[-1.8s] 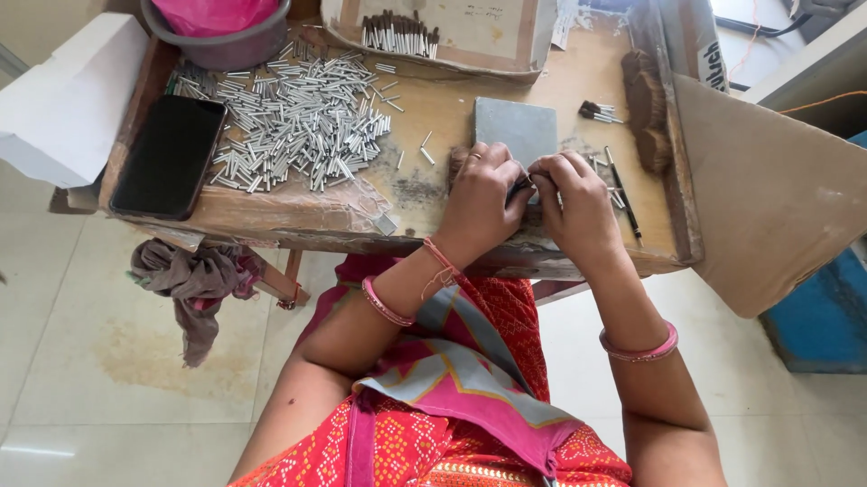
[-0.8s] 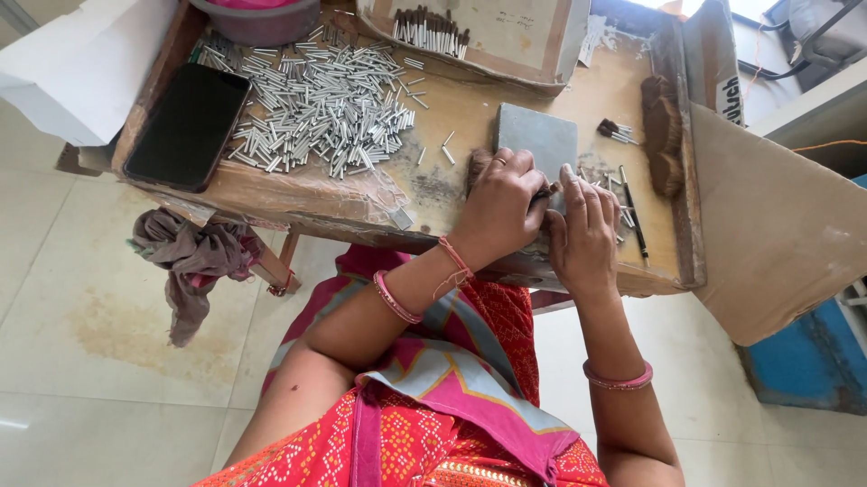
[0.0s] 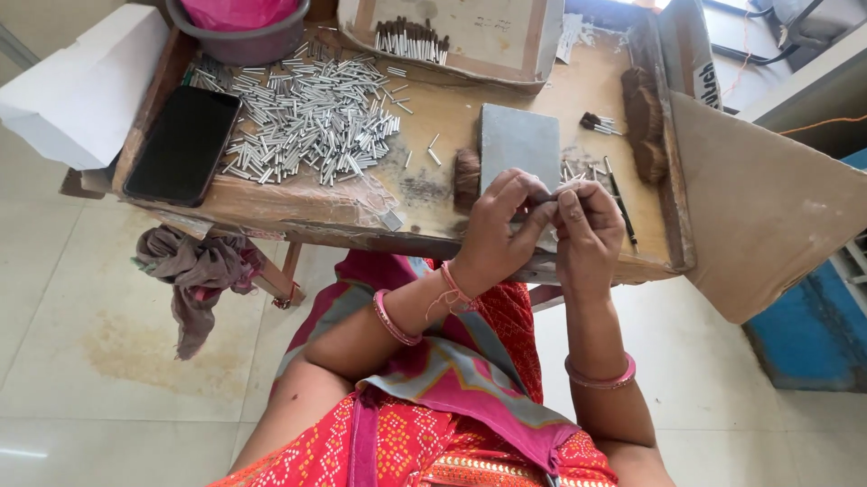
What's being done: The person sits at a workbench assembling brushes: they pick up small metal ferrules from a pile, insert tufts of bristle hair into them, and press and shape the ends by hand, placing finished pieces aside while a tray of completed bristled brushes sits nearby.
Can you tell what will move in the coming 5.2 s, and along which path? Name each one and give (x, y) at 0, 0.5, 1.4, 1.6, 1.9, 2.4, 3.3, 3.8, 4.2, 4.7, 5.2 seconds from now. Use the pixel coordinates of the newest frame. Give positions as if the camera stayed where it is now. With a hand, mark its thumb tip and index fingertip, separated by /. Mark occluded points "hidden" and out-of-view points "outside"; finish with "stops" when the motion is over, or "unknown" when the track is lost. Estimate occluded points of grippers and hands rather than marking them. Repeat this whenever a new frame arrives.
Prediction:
small silver ferrule: (433, 157) (433, 157) hidden hidden hidden (543, 246) (544, 261) (543, 260) (544, 261) (551, 267) (535, 251)
brown bristle tuft: (553, 198) (538, 222) (522, 250) (523, 250) (538, 241) (547, 248) (562, 263) (560, 261) (564, 263) (564, 270) hidden
left hand: (549, 207)/(543, 195) (526, 223)/(520, 223) (436, 160)/(438, 155) (447, 173)/(451, 167) (527, 233)/(538, 224) (545, 256)/(558, 240) (551, 265)/(539, 257) (546, 265)/(538, 257) (544, 264)/(536, 255) (549, 264)/(542, 264) (539, 255)/(533, 247)
right hand: (568, 194)/(565, 197) (524, 267)/(527, 274) (532, 251)/(533, 244) (531, 249)/(532, 241) (543, 246)/(545, 239) (568, 249)/(563, 243) (576, 268)/(576, 258) (569, 269)/(574, 259) (565, 277)/(587, 234) (573, 274)/(578, 256) (553, 258)/(563, 247)

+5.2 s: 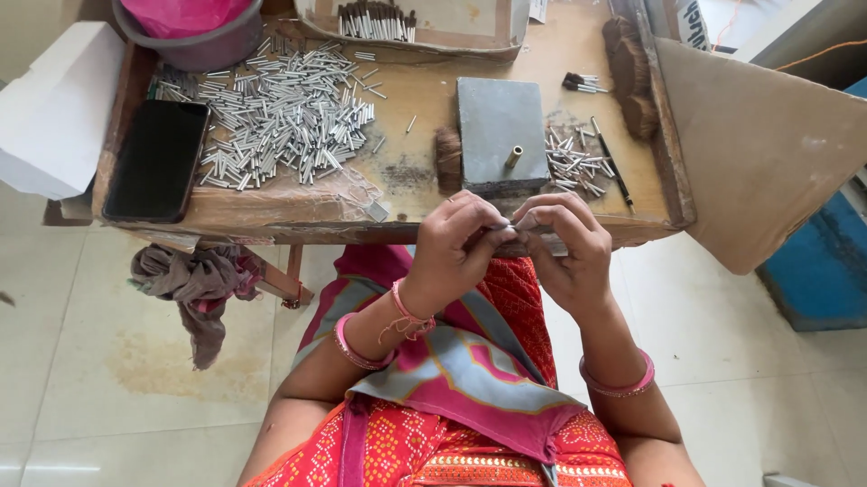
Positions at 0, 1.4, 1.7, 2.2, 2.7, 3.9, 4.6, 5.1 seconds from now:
small silver ferrule: (511, 226) (482, 201) (491, 219) (504, 228) (507, 237) hidden hidden hidden
brown bristle tuft: hidden (489, 204) (496, 220) (504, 229) (513, 238) hidden hidden hidden
left hand: (507, 230)/(498, 223) (479, 199)/(468, 199) (485, 215)/(475, 218) (500, 227)/(484, 231) (503, 236)/(486, 240) (442, 181)/(447, 166) (449, 113)/(448, 119) (395, 102)/(418, 102)
right hand: (521, 232)/(529, 220) (488, 204)/(495, 199) (498, 223)/(504, 219) (508, 233)/(517, 225) (519, 246)/(523, 234) (525, 178)/(530, 165) (485, 169)/(483, 163) (441, 170)/(438, 156)

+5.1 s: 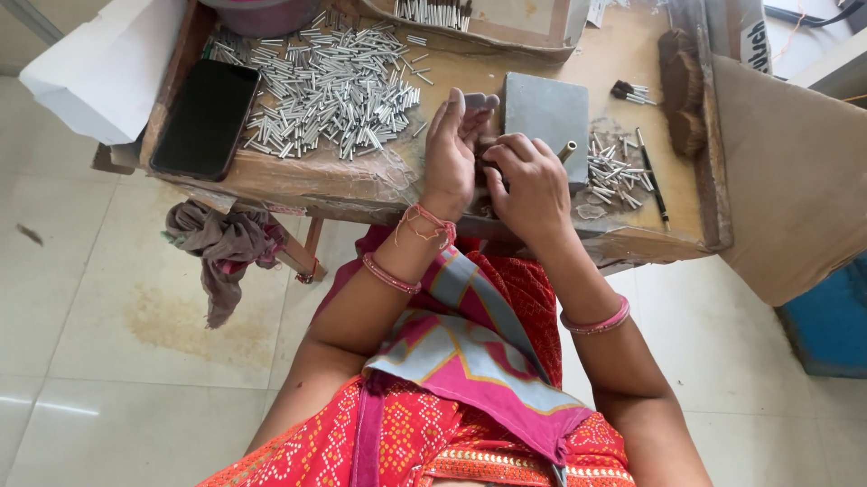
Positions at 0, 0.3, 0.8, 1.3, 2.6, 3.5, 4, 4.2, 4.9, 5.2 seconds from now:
small silver ferrule: (468, 119) (468, 119) (468, 119) (468, 119) (468, 119) hidden hidden hidden (572, 231) (576, 236)
brown bristle tuft: hidden hidden (499, 163) (536, 204) (509, 178) (536, 191) (550, 204) (555, 210) (576, 232) (579, 236)
left hand: (452, 95)/(473, 99) (472, 133)/(471, 128) (483, 165)/(485, 155) (531, 204)/(536, 200) (500, 177)/(500, 177) (471, 135)/(477, 124) (552, 212)/(566, 197) (552, 227)/(565, 209) (560, 232)/(553, 224) (565, 238)/(556, 232)
right hand: (490, 170)/(490, 156) (496, 166)/(498, 159) (517, 164)/(519, 158) (554, 209)/(543, 207) (511, 198)/(528, 171) (546, 186)/(545, 184) (583, 205)/(572, 202) (584, 213)/(573, 214) (598, 236)/(595, 228) (591, 238)/(592, 231)

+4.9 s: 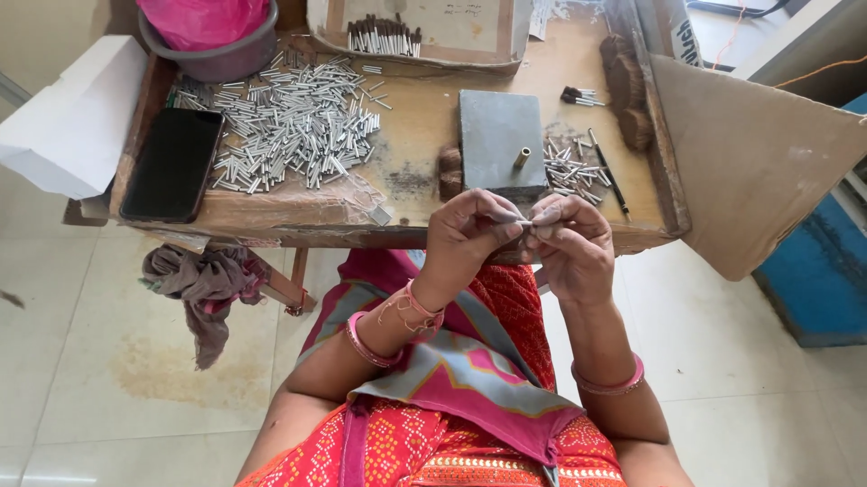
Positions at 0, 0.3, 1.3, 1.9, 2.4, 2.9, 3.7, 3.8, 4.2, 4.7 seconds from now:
small silver ferrule: (522, 223) (525, 227) (533, 235) (523, 233) (505, 215) (420, 157) (441, 183) (456, 191) (491, 210) (500, 211)
brown bristle tuft: (530, 225) (532, 228) (540, 236) (524, 226) (511, 216) (430, 153) (447, 184) (464, 191) (496, 212) (506, 213)
left hand: (516, 227)/(507, 220) (520, 232)/(511, 227) (524, 231)/(519, 231) (518, 235)/(512, 229) (497, 212)/(485, 217) (415, 158)/(405, 172) (435, 182)/(426, 188) (452, 190)/(445, 193) (481, 201)/(475, 215) (494, 208)/(484, 207)
right hand: (550, 226)/(546, 219) (544, 228)/(543, 222) (545, 242)/(551, 218) (527, 237)/(534, 227) (515, 220)/(523, 213) (474, 211)/(474, 205) (461, 207)/(463, 187) (466, 209)/(482, 175) (501, 212)/(507, 202) (503, 212)/(510, 206)

